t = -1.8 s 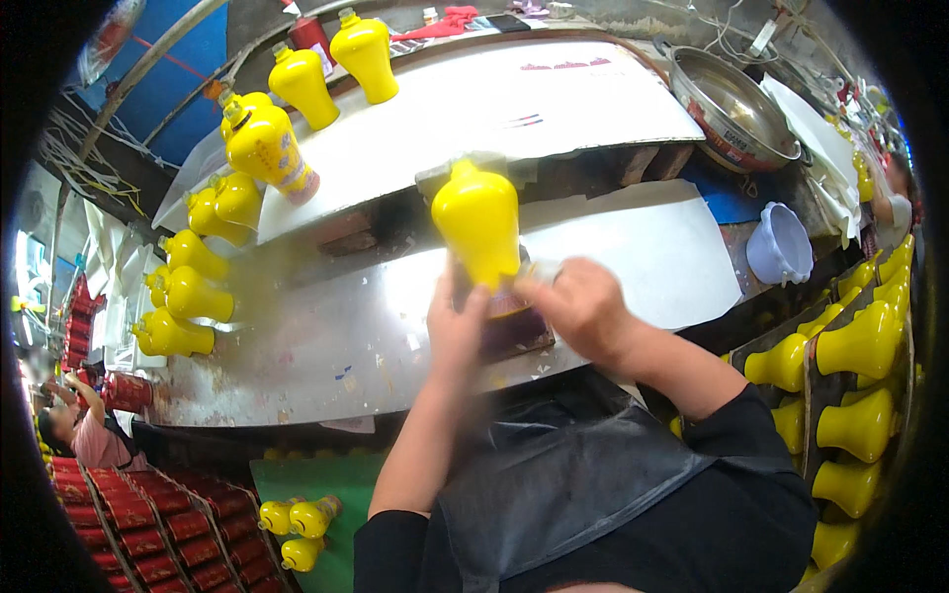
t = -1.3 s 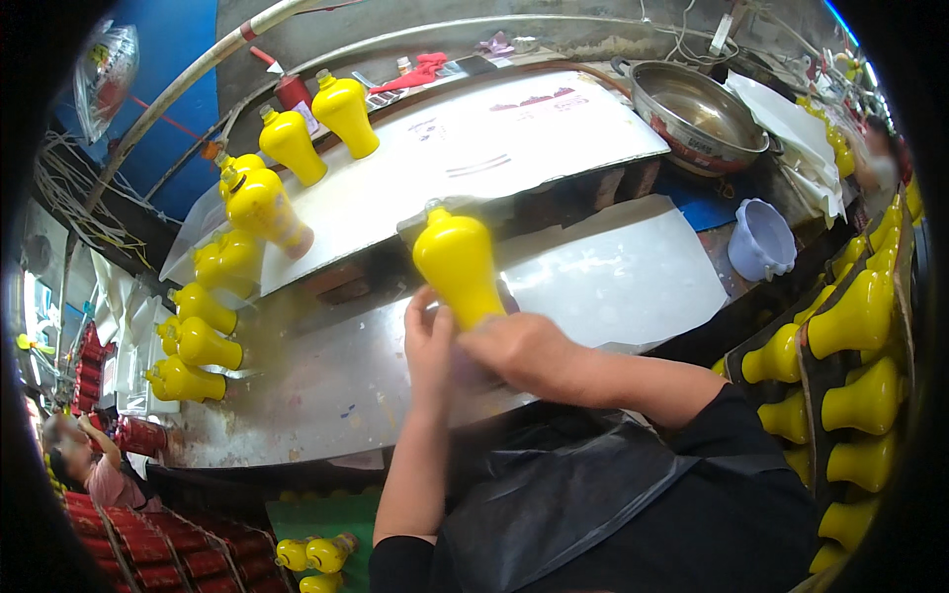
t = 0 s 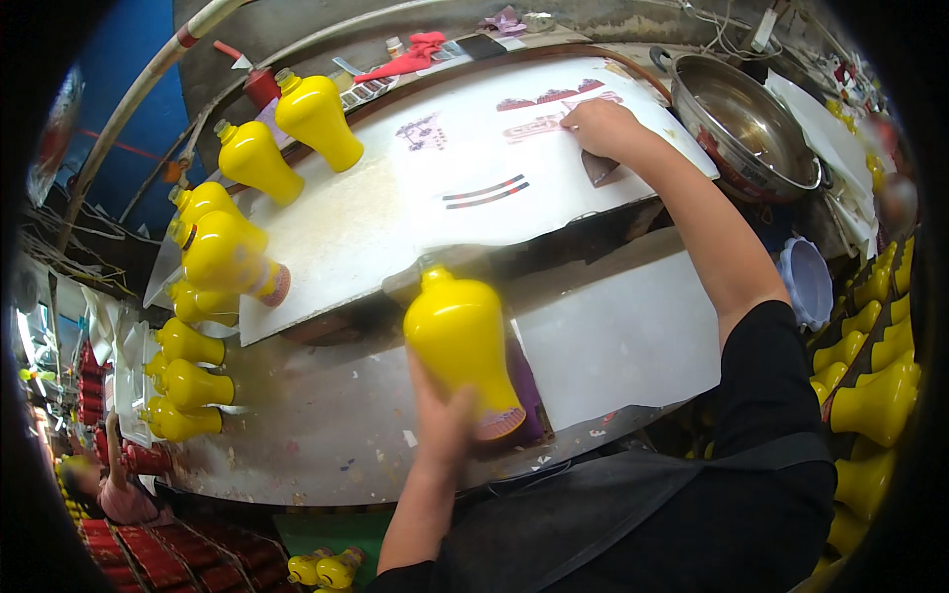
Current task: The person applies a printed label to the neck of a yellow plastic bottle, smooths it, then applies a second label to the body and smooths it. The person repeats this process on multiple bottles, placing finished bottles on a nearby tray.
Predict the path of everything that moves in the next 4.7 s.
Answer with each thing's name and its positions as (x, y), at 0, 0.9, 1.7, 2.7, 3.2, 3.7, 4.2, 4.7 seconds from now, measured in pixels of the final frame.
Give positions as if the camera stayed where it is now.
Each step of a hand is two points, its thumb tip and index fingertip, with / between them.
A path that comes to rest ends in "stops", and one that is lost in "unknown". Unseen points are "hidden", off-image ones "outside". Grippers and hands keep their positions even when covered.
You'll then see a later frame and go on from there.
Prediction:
flat brown scraper: (598, 166) (597, 178) (595, 183) (753, 141) (720, 119) (612, 220) (620, 231) (645, 269)
printed decal with Chinese characters: (534, 129) (532, 135) (539, 145) (544, 146) (544, 146) (541, 147) (548, 153) (580, 172)
right hand: (580, 125)/(571, 128) (582, 138)/(573, 139) (570, 142)/(565, 143) (743, 117)/(748, 116) (700, 65)/(705, 65) (578, 162)/(568, 157) (590, 173)/(569, 168) (620, 207)/(603, 188)

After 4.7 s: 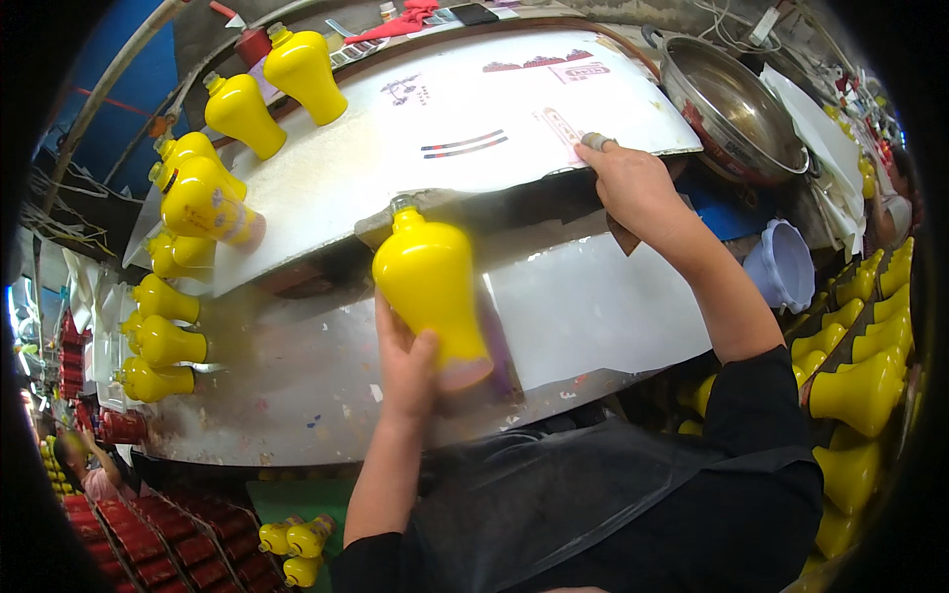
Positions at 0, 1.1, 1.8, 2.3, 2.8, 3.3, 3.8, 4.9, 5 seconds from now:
flat brown scraper: (623, 233) (632, 190) (623, 219) (591, 198) (564, 239) (536, 278) (508, 317) (546, 364) (549, 363)
printed decal with Chinese characters: (560, 130) (586, 148) (580, 150) (501, 192) (417, 294) (437, 293) (432, 288) (444, 289) (444, 289)
left hand: (432, 329)/(390, 276) (417, 301)/(396, 268) (420, 312)/(390, 272) (445, 316)/(393, 264) (426, 256)/(366, 216) (434, 284)/(372, 241) (457, 312)/(376, 263) (421, 327)/(384, 281) (418, 327)/(383, 281)
right hand: (600, 169)/(584, 150) (591, 136)/(589, 134) (596, 162)/(586, 151) (495, 159)/(500, 166) (471, 338)/(477, 342) (489, 395)/(454, 372) (434, 267)/(406, 231) (483, 311)/(485, 238) (483, 312)/(484, 239)

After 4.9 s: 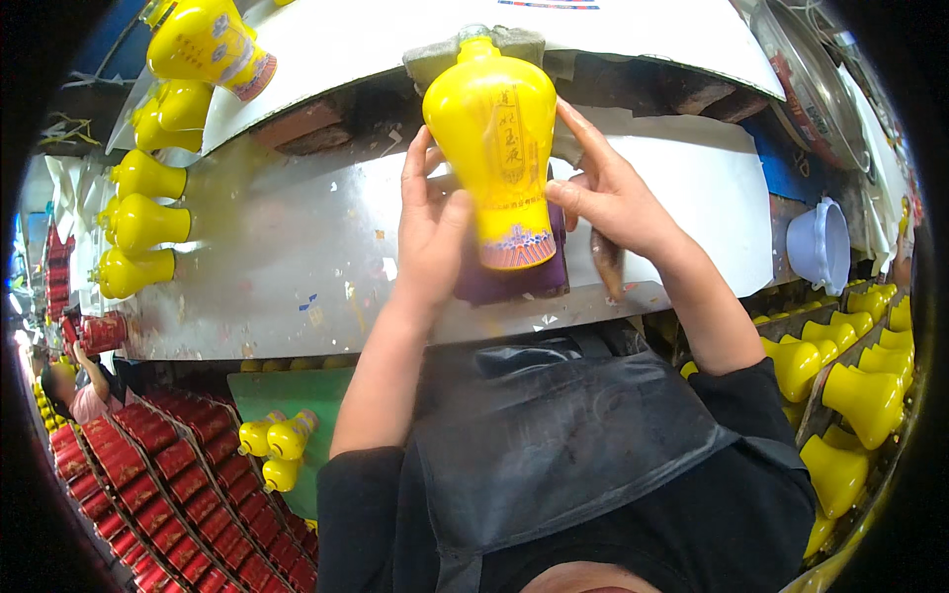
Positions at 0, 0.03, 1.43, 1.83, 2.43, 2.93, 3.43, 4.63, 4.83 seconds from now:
flat brown scraper: (607, 261) (611, 260) (594, 252) (567, 229) (575, 218) (583, 273) (578, 280) (583, 204) (587, 200)
left hand: (468, 189)/(421, 131) (465, 187)/(420, 132) (482, 174)/(418, 96) (517, 158)/(471, 79) (521, 159)/(473, 76) (477, 195)/(426, 136) (492, 197)/(430, 136) (517, 170)/(471, 84) unknown
right hand: (547, 183)/(554, 103) (546, 184)/(553, 105) (547, 167)/(564, 84) (509, 144)/(525, 62) (519, 142)/(495, 84) (539, 190)/(545, 112) (530, 190)/(541, 121) (525, 140)/(503, 85) (524, 140)/(496, 81)

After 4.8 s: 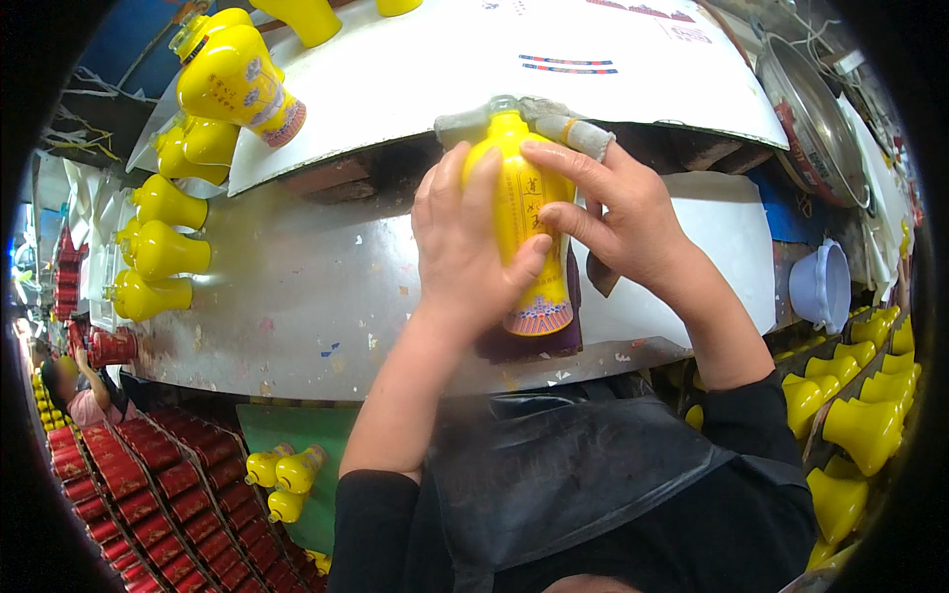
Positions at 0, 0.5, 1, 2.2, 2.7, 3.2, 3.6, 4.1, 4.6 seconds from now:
flat brown scraper: (602, 270) (622, 182) (538, 218) (594, 321) (610, 306) (579, 180) (596, 155) (572, 125) (553, 300)
right hand: (545, 211)/(523, 153) (614, 100)/(587, 116) (568, 246)/(544, 239) (548, 247)/(551, 184) (569, 231)/(559, 198) (588, 201)/(592, 187) (588, 166)/(600, 129) (566, 126)/(568, 92) (565, 312)/(572, 311)

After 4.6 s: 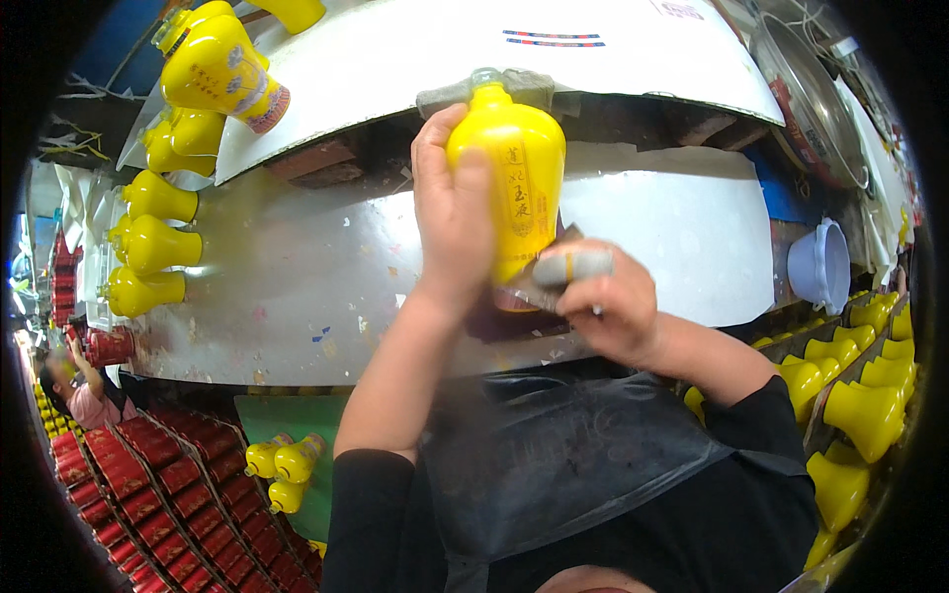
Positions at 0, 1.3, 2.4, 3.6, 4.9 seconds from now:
flat brown scraper: (543, 276) (582, 245) (579, 194) (550, 218) (549, 108)
left hand: (469, 148)/(460, 111) (464, 164)/(442, 123) (504, 246)/(441, 177) (466, 150)/(448, 120) (479, 138)/(469, 114)
right hand: (556, 288)/(563, 285) (539, 165)/(541, 110) (575, 202)/(572, 168) (566, 252)/(547, 241) (555, 105)/(545, 72)

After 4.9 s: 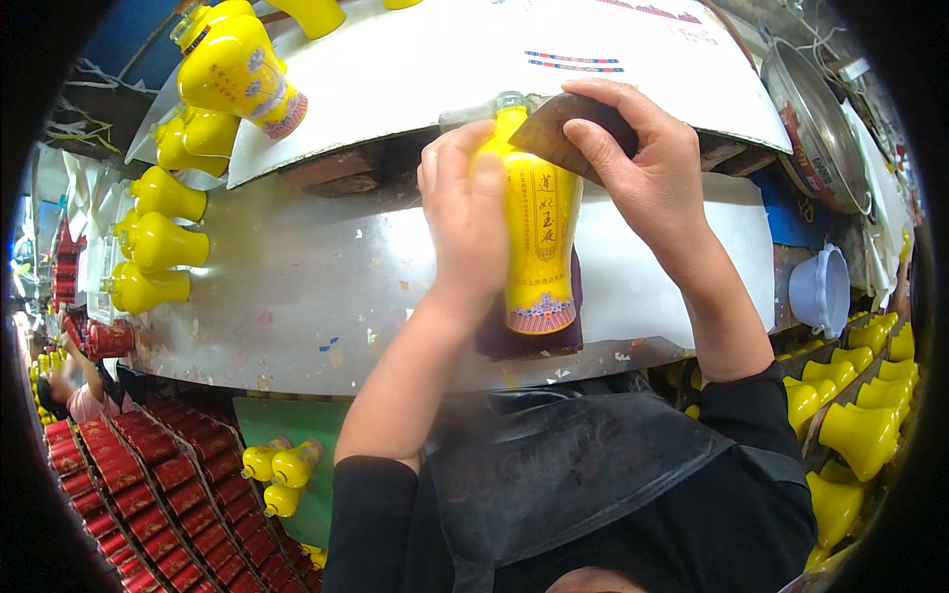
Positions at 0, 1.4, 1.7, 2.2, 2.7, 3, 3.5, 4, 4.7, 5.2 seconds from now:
flat brown scraper: (571, 135) (518, 183) (546, 193) (541, 304) (593, 216) (585, 206) (532, 271) (574, 135) (531, 104) (517, 120)
printed decal with Chinese characters: (544, 222) (545, 231) (543, 227) (526, 225) (523, 220) (525, 214) (547, 210) (543, 220) stops
left hand: (500, 161)/(490, 135) (465, 135)/(479, 116) (474, 136)/(496, 124) (472, 146)/(486, 127) (513, 250)/(451, 181) (506, 248)/(448, 180) (479, 250)/(453, 185) (534, 203)/(457, 147) (549, 263)/(448, 179) (547, 195)/(471, 135)
right hand: (577, 132)/(569, 98) (553, 210)/(538, 203) (565, 235)/(547, 218) (572, 283)/(559, 278) (589, 239)/(600, 204) (590, 220)/(602, 189) (550, 318)/(534, 307) (576, 125)/(562, 93) (516, 92)/(500, 71) (516, 107)/(508, 86)

